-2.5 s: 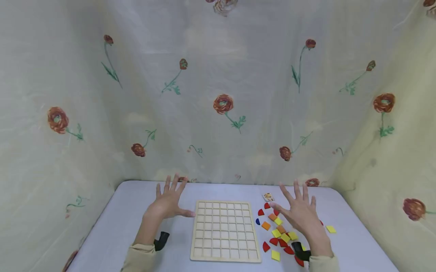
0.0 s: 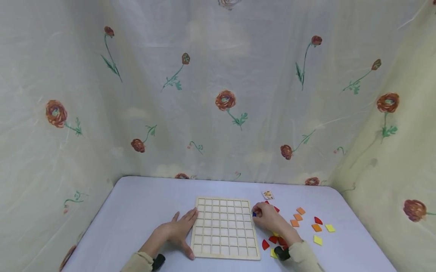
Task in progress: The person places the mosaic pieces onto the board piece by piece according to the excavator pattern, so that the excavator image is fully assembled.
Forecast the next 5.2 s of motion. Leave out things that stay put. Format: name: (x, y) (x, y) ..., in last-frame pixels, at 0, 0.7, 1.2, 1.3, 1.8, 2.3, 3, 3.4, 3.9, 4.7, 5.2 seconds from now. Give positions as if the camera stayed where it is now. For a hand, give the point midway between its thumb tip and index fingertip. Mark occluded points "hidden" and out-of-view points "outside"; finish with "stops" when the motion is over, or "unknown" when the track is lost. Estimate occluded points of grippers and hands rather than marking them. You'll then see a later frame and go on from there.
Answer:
blue semicircle tile: (255, 215) (247, 214) stops
yellow square tile: (279, 219) (279, 219) (279, 219) (279, 219) (279, 219) hidden hidden hidden (275, 217) (249, 222) (247, 222)
right hand: (255, 211) (247, 212) (247, 211) (246, 211) (247, 209) (272, 209) (272, 210) (274, 212) (275, 215) (251, 218) (250, 218)

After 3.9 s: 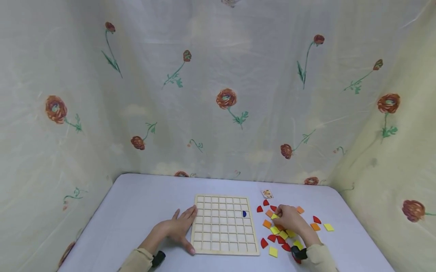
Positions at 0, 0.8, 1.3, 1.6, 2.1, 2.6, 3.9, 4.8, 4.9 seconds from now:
yellow square tile: (275, 216) (248, 221) stops
orange square tile: (294, 222) (294, 222) (294, 222) (294, 222) (294, 221) (294, 220) (239, 214) stops
right hand: (274, 214) (250, 216) (249, 216) (250, 216) (281, 211) (295, 218) (240, 209) (245, 204) (254, 202)

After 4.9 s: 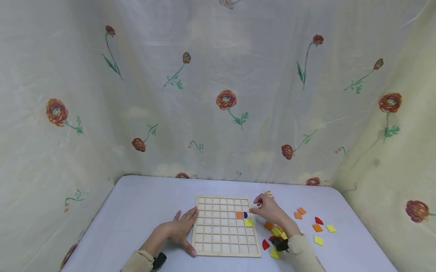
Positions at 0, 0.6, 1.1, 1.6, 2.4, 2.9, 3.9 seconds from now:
orange square tile: (298, 215) (297, 216) (278, 217) (258, 219) (240, 222) stops
right hand: (255, 203) (300, 209) (295, 211) (260, 215) (243, 217) (256, 208) (299, 207)

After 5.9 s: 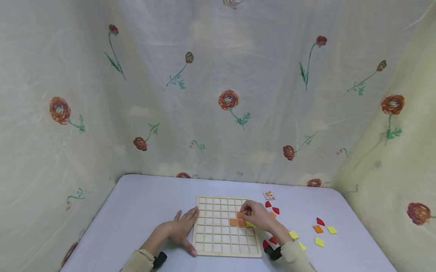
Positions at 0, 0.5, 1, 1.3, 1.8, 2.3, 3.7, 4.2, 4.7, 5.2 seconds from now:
orange square tile: (272, 215) (272, 216) (265, 214) (244, 215) (225, 223) stops
bright orange square tile: (269, 226) (269, 226) (269, 226) (269, 226) (269, 226) (269, 226) (266, 222) (237, 215) (225, 214) (225, 214)
right hand: (243, 209) (272, 210) (265, 208) (246, 211) (227, 218) (228, 217) (266, 218) (239, 211) (229, 209) (228, 209)

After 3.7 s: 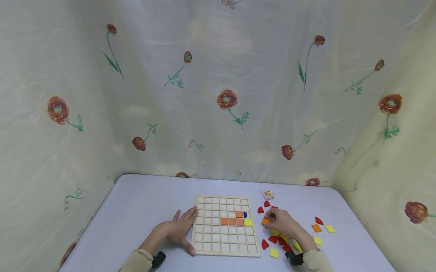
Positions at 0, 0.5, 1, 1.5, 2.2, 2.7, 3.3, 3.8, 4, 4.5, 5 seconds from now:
bright orange square tile: (265, 221) (235, 215) (224, 214) stops
red quarter-circle tile: (260, 210) (260, 210) (260, 210) (260, 210) (260, 210) (260, 210) (262, 211) (263, 213) (261, 213) (237, 214) (232, 214)
right hand: (265, 217) (238, 210) (227, 208) (227, 208) (246, 202) (262, 207) (264, 209) (265, 209) (263, 209) (240, 209) (235, 210)

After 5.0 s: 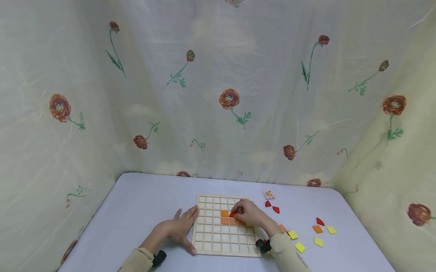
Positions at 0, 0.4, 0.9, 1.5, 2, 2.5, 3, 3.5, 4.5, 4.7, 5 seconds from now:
red quarter-circle tile: (276, 209) (276, 209) (276, 209) (276, 209) (275, 209) (277, 209) (278, 210) (275, 213) (229, 230) (226, 229) (225, 229)
right hand: (236, 210) (235, 209) (236, 209) (249, 201) (275, 203) (275, 206) (275, 207) (276, 208) (233, 224) (230, 223) (229, 223)

